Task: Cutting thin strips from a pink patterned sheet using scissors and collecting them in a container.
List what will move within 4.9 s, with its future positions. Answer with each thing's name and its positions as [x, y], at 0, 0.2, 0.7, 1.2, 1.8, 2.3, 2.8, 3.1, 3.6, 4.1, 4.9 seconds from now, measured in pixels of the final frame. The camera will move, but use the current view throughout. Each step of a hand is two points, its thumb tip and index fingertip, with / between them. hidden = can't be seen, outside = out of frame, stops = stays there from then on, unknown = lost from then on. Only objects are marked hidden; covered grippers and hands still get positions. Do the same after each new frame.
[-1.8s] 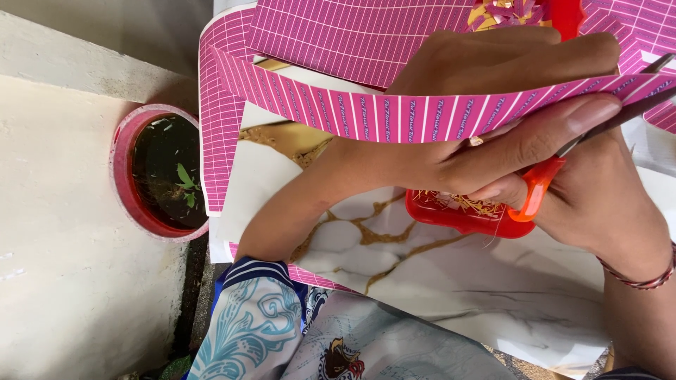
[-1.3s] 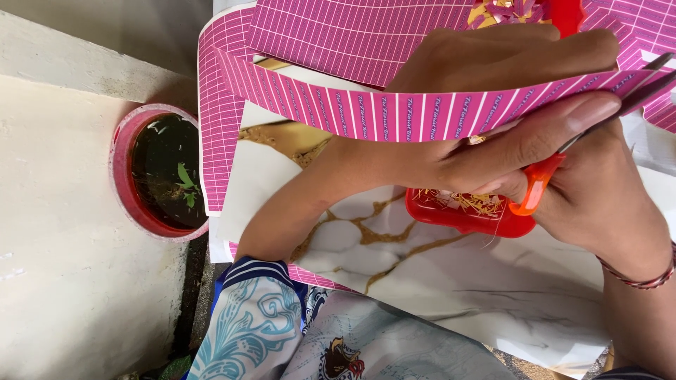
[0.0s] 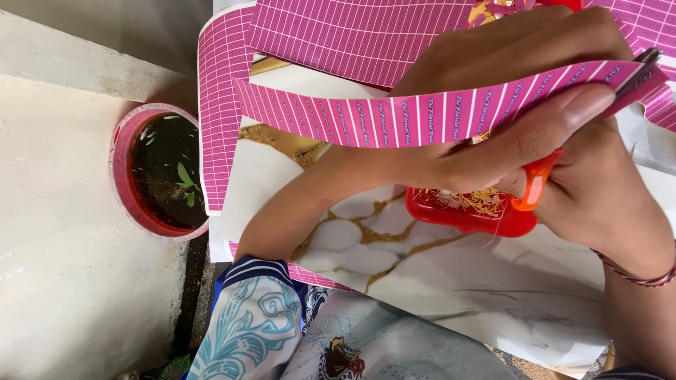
orange-handled scissors: [556, 152] [551, 152] [548, 129] [562, 128] [663, 118] [662, 107] [661, 114] [667, 150] [666, 188] [591, 151] [594, 146]
pink striped paper strip: [433, 119] [430, 117] [433, 71] [384, 58] [447, 4] [497, 9] [521, 27] [497, 47] [453, 80] [454, 93] [454, 88]
left hand: [552, 126]/[611, 112] [572, 139]/[599, 90] [535, 93]/[589, 32] [445, 70]/[509, 28] [553, 8]/[561, 7] [570, 40]/[597, 11] [595, 106]/[580, 78] [571, 123]/[612, 104] [562, 89]/[567, 90] [577, 111]/[592, 36] [577, 87]/[599, 37]
right hand: [497, 154]/[509, 163] [492, 161]/[500, 163] [480, 171]/[490, 161] [502, 180]/[545, 158] [549, 136]/[596, 65] [601, 78]/[627, 47] [636, 75]/[617, 65] [651, 89]/[626, 93] [618, 177]/[613, 162] [532, 252]/[522, 160] [536, 247]/[524, 168]

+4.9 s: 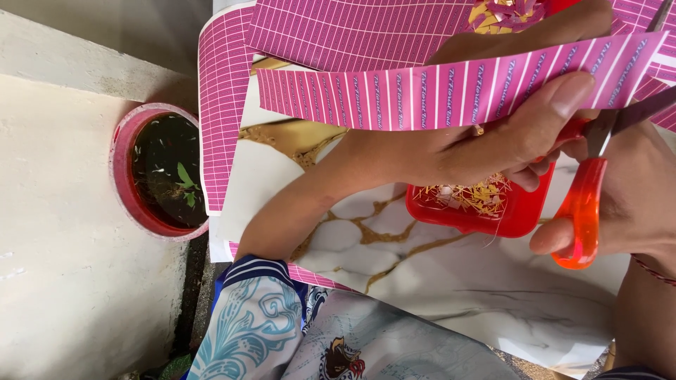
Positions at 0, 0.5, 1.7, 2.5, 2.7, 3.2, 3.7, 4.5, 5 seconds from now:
orange-handled scissors: [596, 152] [586, 153] [573, 150] [553, 153] [588, 158] [572, 158] [566, 131] [561, 100] [552, 84]
pink striped paper strip: [456, 95] [453, 93] [439, 89] [444, 87] [444, 80] [444, 94] [455, 68] [452, 39] [432, 30]
left hand: [580, 96]/[603, 46] [536, 86]/[581, 46] [565, 90]/[607, 30] [530, 89]/[573, 66] [528, 138]/[580, 63] [574, 98]/[597, 26] [533, 102]/[582, 64] [524, 74]/[573, 39] [520, 71]/[564, 15]
right hand: [538, 253]/[526, 173] [521, 243]/[530, 200] [506, 194]/[518, 199] [497, 180]/[497, 193] [524, 250]/[526, 180] [511, 253]/[513, 187] [505, 213]/[511, 176] [518, 174]/[519, 150] [500, 138]/[511, 147]

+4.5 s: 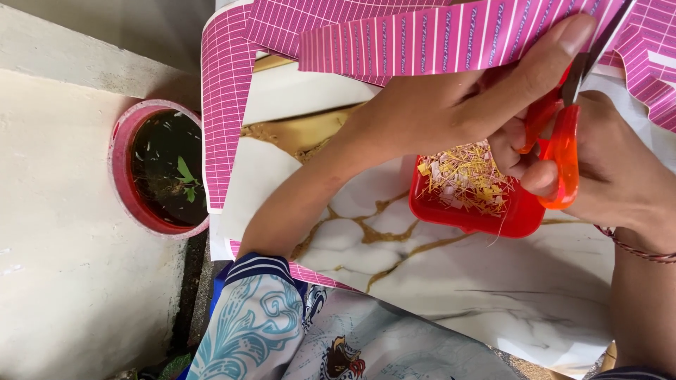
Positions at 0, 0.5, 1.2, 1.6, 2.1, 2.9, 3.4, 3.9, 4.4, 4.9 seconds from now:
orange-handled scissors: [568, 100] [561, 84] [555, 77] [553, 75] [538, 65] [545, 51] [557, 112] [570, 133] [575, 128] [575, 127]
pink striped paper strip: [459, 38] [440, 29] [432, 24] [423, 24] [411, 12] [363, 8] [441, 31] [450, 55] stops
left hand: [531, 75]/[582, 39] [528, 71]/[573, 15] [543, 40]/[578, 53] [542, 36]/[488, 104] [542, 20]/[487, 68] outside/[511, 26] [528, 89]/[584, 51] [584, 98]/[622, 49] [582, 99]/[623, 50] [547, 111]/[608, 68]
right hand: [525, 175]/[525, 151] [508, 138]/[517, 148] [527, 144]/[525, 150] [530, 144]/[525, 149] [517, 123]/[512, 142] [554, 66]/[489, 109] [496, 178]/[504, 168] [509, 213]/[523, 174] stops

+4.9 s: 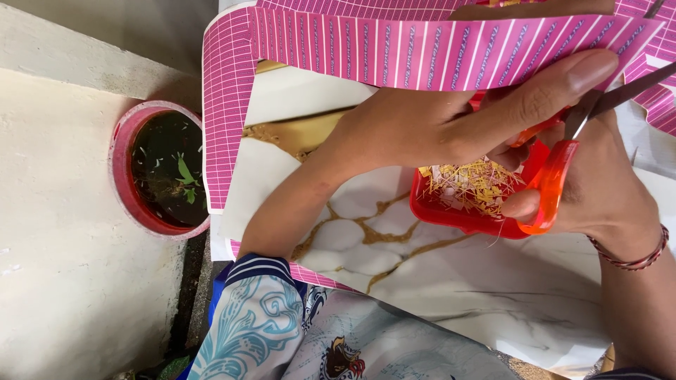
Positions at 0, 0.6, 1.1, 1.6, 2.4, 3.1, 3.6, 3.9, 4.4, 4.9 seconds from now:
orange-handled scissors: [574, 129] [568, 126] [561, 125] [558, 132] [552, 131] [541, 167] [558, 169] [542, 171] [652, 107] [661, 111]
pink striped paper strip: [449, 56] [441, 58] [434, 62] [432, 88] [428, 95] [433, 76] [413, 34] [409, 31] [497, 22] [490, 23]
left hand: [546, 113]/[605, 71] [556, 112]/[617, 67] [543, 102]/[607, 62] [576, 104]/[602, 40] [538, 116]/[576, 89] [584, 55]/[619, 11] [505, 92]/[545, 14] [491, 62]/[513, 81] [486, 49]/[619, 43] [508, 47]/[594, 33]
right hand: [511, 209]/[522, 171] [508, 192]/[517, 177] [507, 183]/[507, 175] [501, 170]/[492, 169] [502, 164]/[497, 159] [504, 252]/[494, 179] [535, 190]/[483, 198] [479, 247]/[478, 179] [619, 111]/[559, 146] [638, 57]/[604, 92]

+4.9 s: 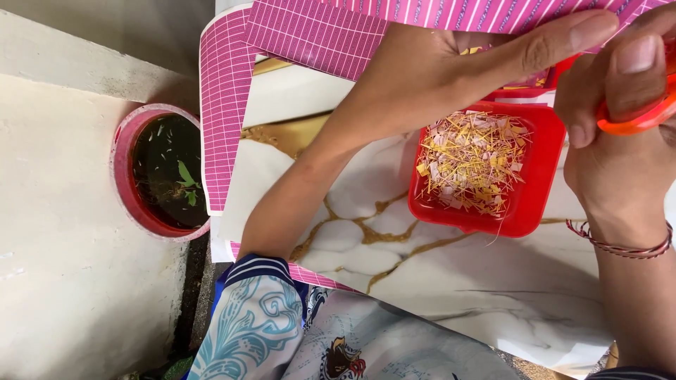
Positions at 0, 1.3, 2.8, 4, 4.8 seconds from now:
orange-handled scissors: [660, 100] [565, 69] [547, 77] [538, 72] [563, 58]
pink striped paper strip: [486, 14] [426, 18] [414, 22] [406, 17] [406, 10]
left hand: [504, 38]/[591, 22] [537, 27]/[452, 78] [534, 34]/[523, 74] [533, 16]/[463, 59] [527, 9]/[462, 58]
right hand: [636, 45]/[603, 83] [520, 124]/[512, 151] [513, 131]/[513, 158] [495, 116]/[482, 142] [555, 79]/[482, 111]

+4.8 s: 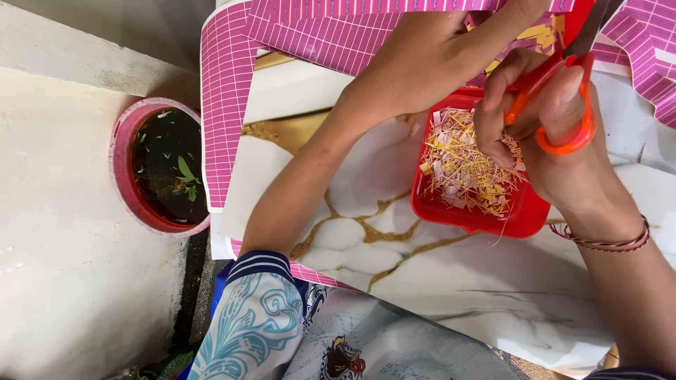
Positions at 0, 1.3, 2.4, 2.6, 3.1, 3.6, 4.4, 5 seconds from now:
orange-handled scissors: [575, 57] [569, 119] [561, 119] [562, 121] [568, 119] [645, 110] [660, 113] [576, 134]
pink striped paper strip: [412, 6] [434, 62] [425, 106] [419, 132] [426, 149] [439, 105] [454, 65] [451, 75]
left hand: [539, 6]/[469, 56] [509, 83]/[532, 24] [572, 70]/[628, 5] [579, 51]/[602, 51] [612, 47]/[596, 61] [610, 66]/[613, 43] [542, 87]/[596, 38] [544, 90]/[599, 47]
right hand: [568, 78]/[488, 110] [495, 188]/[511, 169] [492, 163]/[491, 164] [498, 164]/[499, 153] [514, 140]/[526, 134] [535, 125]/[559, 122] [546, 169]/[542, 161] [488, 190]/[495, 132]

